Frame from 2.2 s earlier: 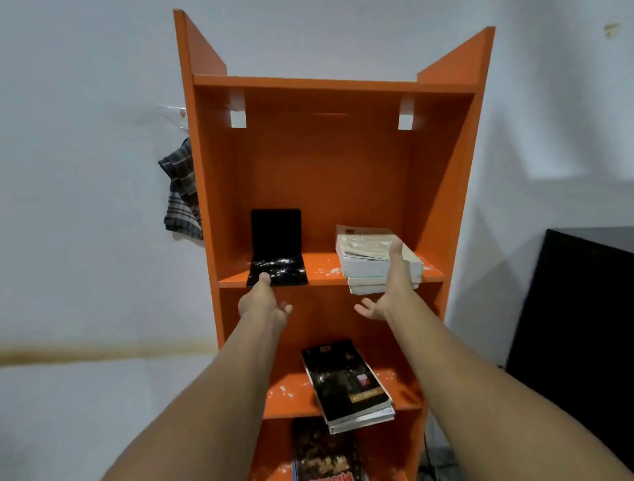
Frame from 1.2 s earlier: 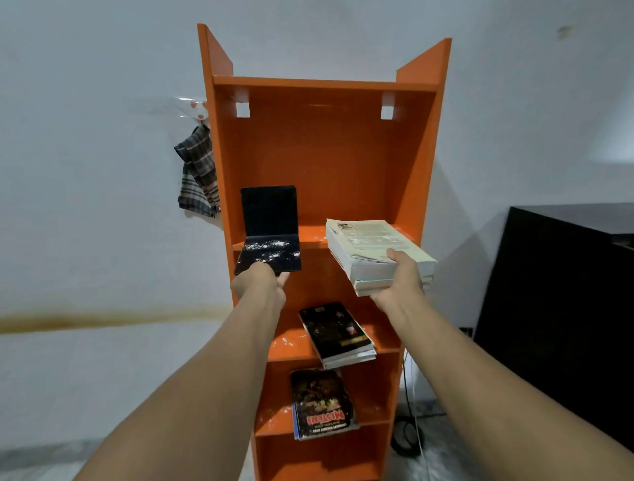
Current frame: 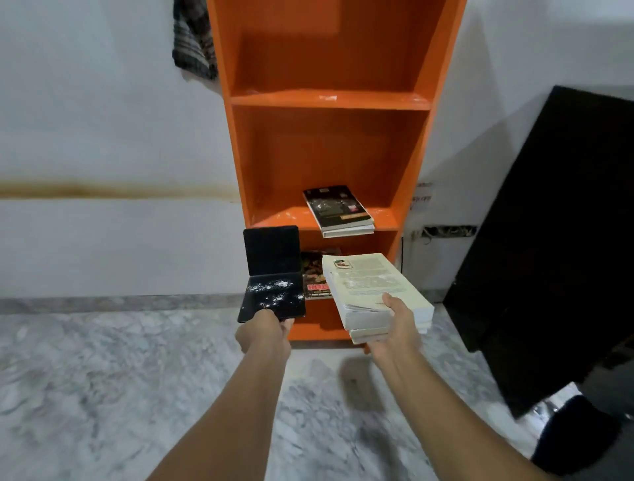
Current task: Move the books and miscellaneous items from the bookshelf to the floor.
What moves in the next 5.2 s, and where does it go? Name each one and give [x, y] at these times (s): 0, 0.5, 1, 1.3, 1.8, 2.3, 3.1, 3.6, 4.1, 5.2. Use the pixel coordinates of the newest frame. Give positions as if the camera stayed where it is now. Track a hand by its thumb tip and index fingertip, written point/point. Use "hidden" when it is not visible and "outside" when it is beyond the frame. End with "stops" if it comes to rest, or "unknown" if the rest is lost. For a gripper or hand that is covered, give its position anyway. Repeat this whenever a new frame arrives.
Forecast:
black L-shaped bookend: [272, 274] [291, 369] [296, 382] [299, 387] [297, 395] [299, 397] [295, 388] stops
stack of cream-covered books: [374, 293] [353, 383] [345, 383] [343, 392] [342, 396] [340, 388] stops
pair of dark-covered books: [338, 210] [338, 210] [338, 210] [338, 210] [338, 210] [338, 210] [338, 210] [338, 210] [342, 217] [306, 313]
worn Misteri magazines: [316, 275] [316, 275] [316, 275] [316, 275] [316, 275] [316, 275] [324, 277] [343, 273] [368, 257] [379, 328]
left hand: [276, 319]/[264, 316] [291, 397]/[288, 396] [300, 405]/[296, 404] [304, 413]/[300, 411] [297, 423]/[295, 432] [296, 414]/[299, 422] [281, 300]/[288, 304] [319, 257]/[324, 255] [335, 222]/[337, 223] [303, 320]/[298, 325]
right hand: [375, 294]/[382, 295] [351, 381]/[353, 387] [340, 386]/[348, 386] [338, 401]/[345, 398] [338, 413]/[343, 416] [350, 412]/[351, 422] [316, 295]/[323, 297] [333, 288]/[331, 287] [351, 270]/[352, 266] [370, 345]/[373, 337]

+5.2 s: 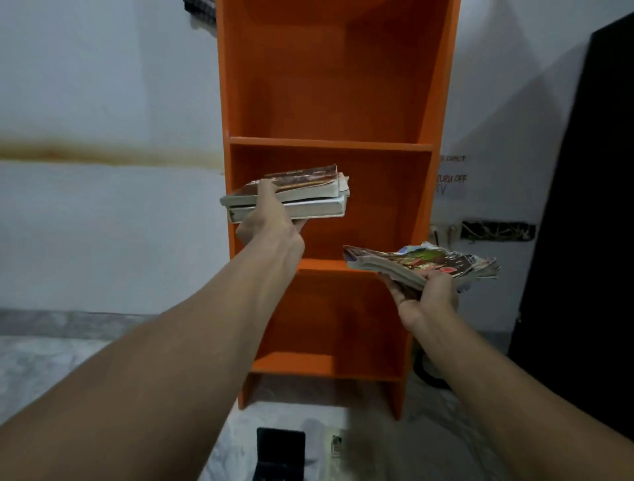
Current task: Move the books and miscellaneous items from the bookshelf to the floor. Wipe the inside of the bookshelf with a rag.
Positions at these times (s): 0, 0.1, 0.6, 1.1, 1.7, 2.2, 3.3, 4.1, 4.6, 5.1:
pair of dark-covered books: [287, 194] [285, 236] [330, 434] [346, 475] outside hidden hidden hidden hidden hidden
worn Misteri magazines: [421, 265] [437, 279] [415, 370] [389, 425] [365, 470] outside hidden hidden hidden hidden
gray plaid rag: [200, 10] [200, 10] [200, 10] [200, 10] [200, 10] [200, 10] [200, 10] [200, 10] [200, 10] outside
left hand: [277, 182]/[269, 202] [279, 229]/[267, 247] [331, 434]/[324, 445] outside outside outside outside outside outside outside
right hand: [408, 278]/[412, 265] [427, 291]/[429, 277] [403, 388]/[405, 375] [381, 442]/[381, 432] outside outside outside outside outside outside

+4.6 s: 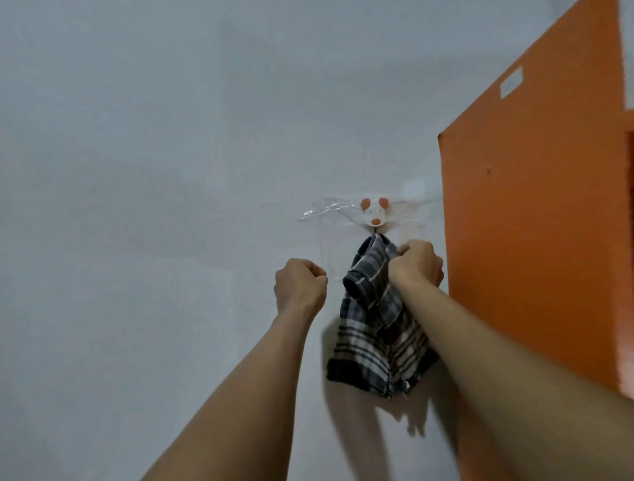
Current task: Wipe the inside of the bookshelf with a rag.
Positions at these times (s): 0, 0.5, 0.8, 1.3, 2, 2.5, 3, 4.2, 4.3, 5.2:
gray plaid rag: [377, 317] [380, 304] [358, 283] [343, 439] hidden hidden hidden outside outside outside
left hand: [321, 280]/[328, 280] [350, 262]/[352, 268] [313, 248]/[331, 240] [363, 309]/[359, 331] [458, 430]/outside unknown
right hand: [404, 260]/[397, 256] [406, 254]/[405, 251] [402, 236]/[391, 232] [374, 324]/[378, 327] unknown

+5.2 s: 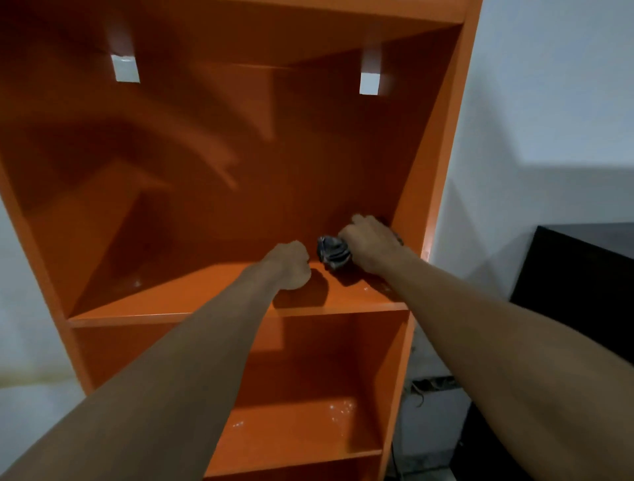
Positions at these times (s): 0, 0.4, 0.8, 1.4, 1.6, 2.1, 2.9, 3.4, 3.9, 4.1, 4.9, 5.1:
gray plaid rag: [336, 251] [340, 268] [380, 315] [313, 292] [313, 266] [290, 262] [317, 252] [164, 298] [137, 257] [119, 277] [131, 299] [115, 319]
left hand: [297, 268]/[301, 271] [296, 270]/[299, 270] [291, 276]/[303, 278] [257, 269]/[260, 284] [220, 264]/[220, 276] [208, 278]/[209, 285] [210, 281]/[211, 276] [129, 260]/[130, 259] [61, 292]/[76, 274] [58, 302]/[63, 270] [49, 286]/[67, 268] [59, 296]/[68, 283]
right hand: [353, 239]/[345, 243] [363, 274]/[351, 276] [412, 305]/[402, 314] [324, 313]/[332, 310] [327, 285]/[324, 274] [299, 279]/[292, 261] [307, 265]/[322, 256] [180, 312]/[164, 286] [138, 271]/[157, 277] [121, 287]/[131, 293] [162, 318]/[132, 289] [126, 342]/[91, 291]

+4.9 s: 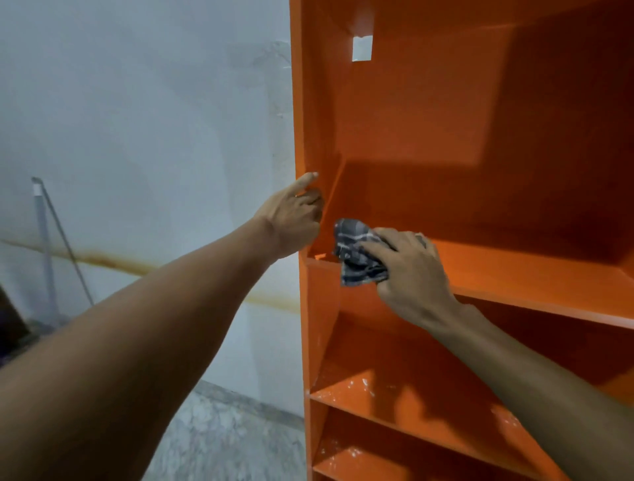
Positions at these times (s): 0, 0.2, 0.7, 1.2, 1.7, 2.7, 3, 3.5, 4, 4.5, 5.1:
gray plaid rag: [360, 252] [343, 266] [366, 270] [550, 304] [576, 310] [580, 430] [533, 457] outside [497, 367] [482, 385] [488, 399]
left hand: [301, 230]/[309, 219] [307, 239]/[308, 230] [321, 259]/[328, 251] [405, 276]/[412, 258] [523, 298]/[534, 269] [519, 386]/[533, 364] [474, 395]/[470, 413] [455, 428]/[453, 435] [452, 387]/[454, 385] [447, 427]/[439, 393] [444, 423]/[438, 387]
right hand: [384, 274]/[360, 244] [347, 287]/[330, 240] [378, 303]/[365, 259] [583, 365]/[556, 296] [621, 359]/[602, 306] [588, 433]/[600, 434] [530, 434]/[512, 424] outside/[487, 478] [497, 382]/[510, 388] [501, 393]/[500, 391] [514, 404]/[497, 391]

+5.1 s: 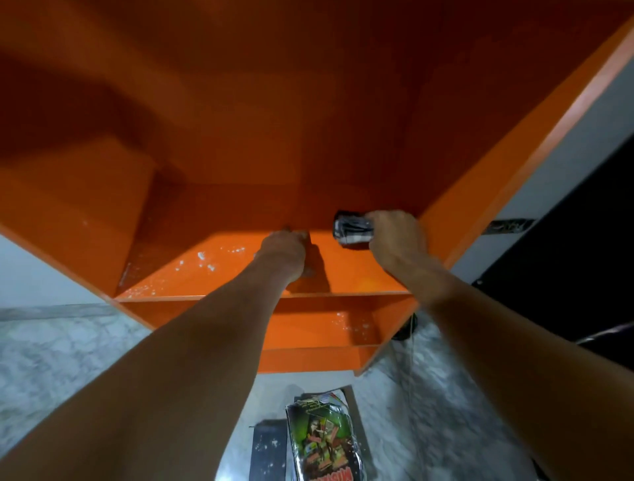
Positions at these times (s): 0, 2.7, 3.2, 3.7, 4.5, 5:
gray plaid rag: [354, 228] [163, 236] [121, 321] [129, 355] [218, 286] [363, 284]
right hand: [380, 226]/[363, 217] [168, 255]/[171, 233] [142, 318]/[130, 322] [138, 336]/[131, 336] [223, 317]/[210, 304] [386, 327]/[364, 316]

